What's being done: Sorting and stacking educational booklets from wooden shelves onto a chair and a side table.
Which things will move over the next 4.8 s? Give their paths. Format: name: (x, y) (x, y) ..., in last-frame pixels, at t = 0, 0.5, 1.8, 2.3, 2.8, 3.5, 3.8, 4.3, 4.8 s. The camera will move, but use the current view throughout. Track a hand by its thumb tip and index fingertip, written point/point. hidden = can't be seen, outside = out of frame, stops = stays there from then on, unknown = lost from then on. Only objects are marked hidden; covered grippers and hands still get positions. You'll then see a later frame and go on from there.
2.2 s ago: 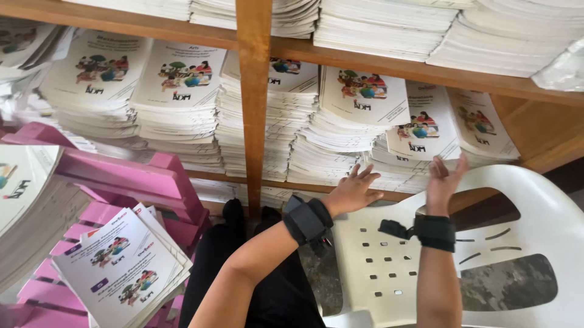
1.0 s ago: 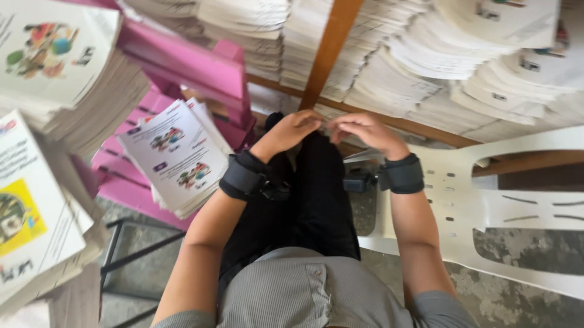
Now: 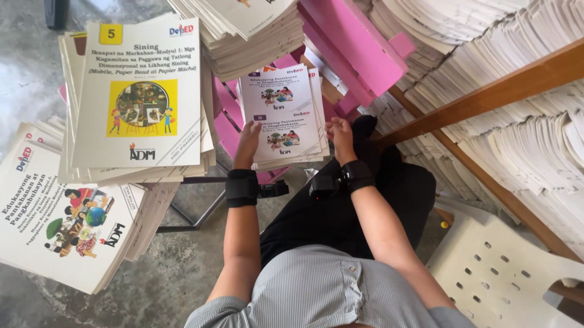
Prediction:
pair of purple-tab Edukasyong Pantahanan booklets: (281, 115) (289, 109) (303, 110) (318, 120) (398, 144) outside outside outside outside
left hand: (261, 122)/(253, 121) (276, 127)/(265, 124) (286, 124)/(279, 124) (285, 120)/(284, 120) (367, 95)/(363, 111) outside outside outside outside
right hand: (331, 130)/(333, 119) (333, 130)/(335, 119) (338, 136)/(340, 127) (361, 134)/(361, 117) (449, 157)/(427, 154) outside outside outside outside

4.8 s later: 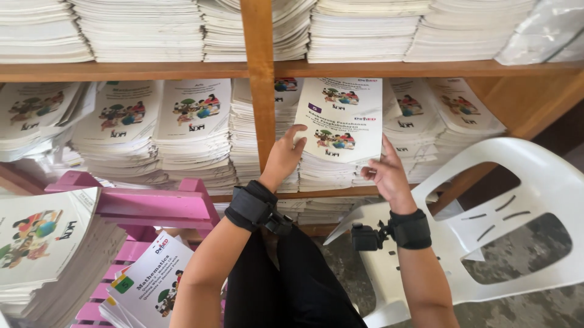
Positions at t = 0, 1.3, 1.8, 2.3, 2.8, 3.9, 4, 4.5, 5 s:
pair of purple-tab Edukasyong Pantahanan booklets: (340, 118) (285, 85) (271, 83) stops
left hand: (303, 143)/(306, 130) (254, 99)/(244, 79) (247, 103)/(245, 94) (235, 147)/(222, 131) (140, 287)/(146, 278) (157, 319)/(156, 321) (158, 317)/(157, 319) (162, 309)/(157, 313) (131, 314)/(129, 313)
right hand: (370, 162)/(381, 133) (319, 89)/(322, 77) (331, 106)/(339, 90) (338, 109)/(330, 90) (249, 164)/(241, 167) (214, 265)/(212, 251) (213, 264)/(212, 250) (204, 265)/(205, 253) (196, 256)/(192, 244)

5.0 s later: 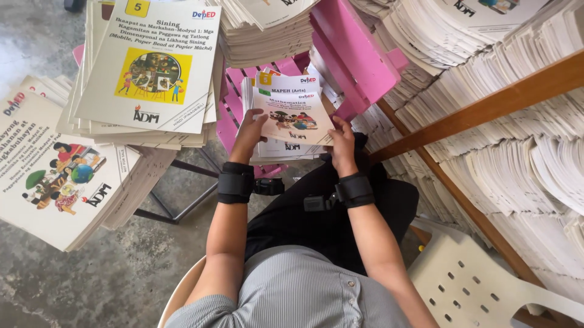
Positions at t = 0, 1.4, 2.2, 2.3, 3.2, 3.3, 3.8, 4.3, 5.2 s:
green-tab Mathematics booklet: (294, 117) outside outside outside outside outside outside outside outside
left hand: (266, 114)/(261, 112) outside outside outside outside outside outside outside (254, 118)/(258, 118)
right hand: (330, 129)/(335, 118) outside outside outside outside outside outside outside (320, 127)/(322, 118)

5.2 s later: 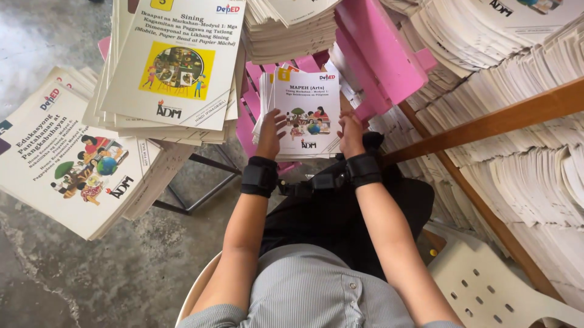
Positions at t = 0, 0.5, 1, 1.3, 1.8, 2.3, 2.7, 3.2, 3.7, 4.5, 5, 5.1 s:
yellow-tab MAPEH (Arts) booklet: (308, 115) (306, 118) (301, 115) (300, 117) (298, 115) (306, 109) (329, 107) (439, 146) (560, 279) outside outside outside
left hand: (275, 108)/(278, 110) (263, 127)/(264, 127) (269, 121)/(265, 117) (273, 117)/(271, 116) (281, 122)/(275, 123) (278, 119)/(273, 118) (285, 76)/(298, 89) (415, 96)/(412, 106) (544, 226)/(535, 227) outside outside outside
right hand: (340, 121)/(341, 112) (342, 140)/(345, 132) (332, 148)/(335, 132) (329, 151)/(331, 134) (329, 146)/(331, 131) (340, 135)/(337, 119) (380, 115)/(364, 113) (477, 176)/(460, 169) outside/(583, 322) outside outside outside

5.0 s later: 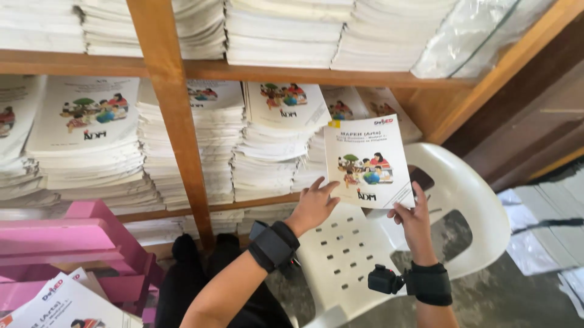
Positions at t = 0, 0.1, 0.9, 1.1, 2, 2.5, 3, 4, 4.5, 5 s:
yellow-tab MAPEH (Arts) booklet: (367, 163) (364, 162) (336, 115) (337, 115) hidden hidden hidden hidden hidden hidden
yellow-tab MAPEH (Arts) booklet: (68, 309) (68, 309) (68, 309) (68, 309) (68, 309) (68, 309) outside outside outside (87, 325)
left hand: (338, 200)/(339, 184) (338, 197)/(338, 181) (321, 153)/(317, 147) (317, 153)/(313, 146) (86, 306)/(97, 289) outside outside outside outside outside
right hand: (397, 205)/(415, 185) (397, 198)/(411, 178) (363, 134)/(373, 124) (361, 132)/(372, 121) (211, 200)/(206, 190) (122, 288)/(120, 279) (129, 296)/(126, 286) (138, 304)/(143, 290) (123, 296)/(127, 292) (140, 262)/(135, 273)

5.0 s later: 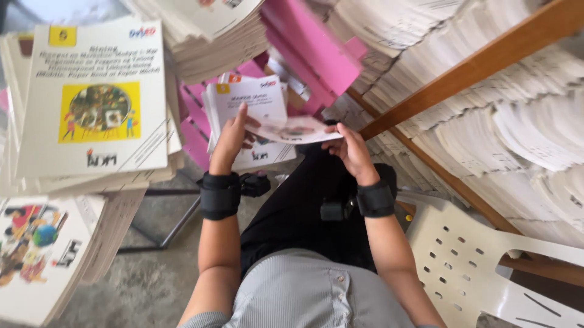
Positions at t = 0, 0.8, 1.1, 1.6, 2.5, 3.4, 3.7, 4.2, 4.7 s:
yellow-tab MAPEH (Arts) booklet: (290, 130) (469, 231) (532, 297) outside outside outside hidden hidden hidden
yellow-tab MAPEH (Arts) booklet: (251, 109) (251, 109) (251, 109) (251, 109) (251, 109) (251, 109) (251, 109) (251, 109) (264, 117)
left hand: (244, 105)/(258, 126) (435, 191)/(425, 194) (470, 251)/(469, 246) (567, 286)/outside (558, 240)/(573, 210) (529, 200)/(541, 194) (417, 158)/(427, 156) (276, 139)/(271, 127) (256, 142)/(241, 126)
right hand: (342, 126)/(328, 128) (510, 266)/(491, 255) outside outside outside (518, 196)/(534, 183) (424, 163)/(428, 148) (321, 141)/(322, 130) (304, 138)/(303, 127)

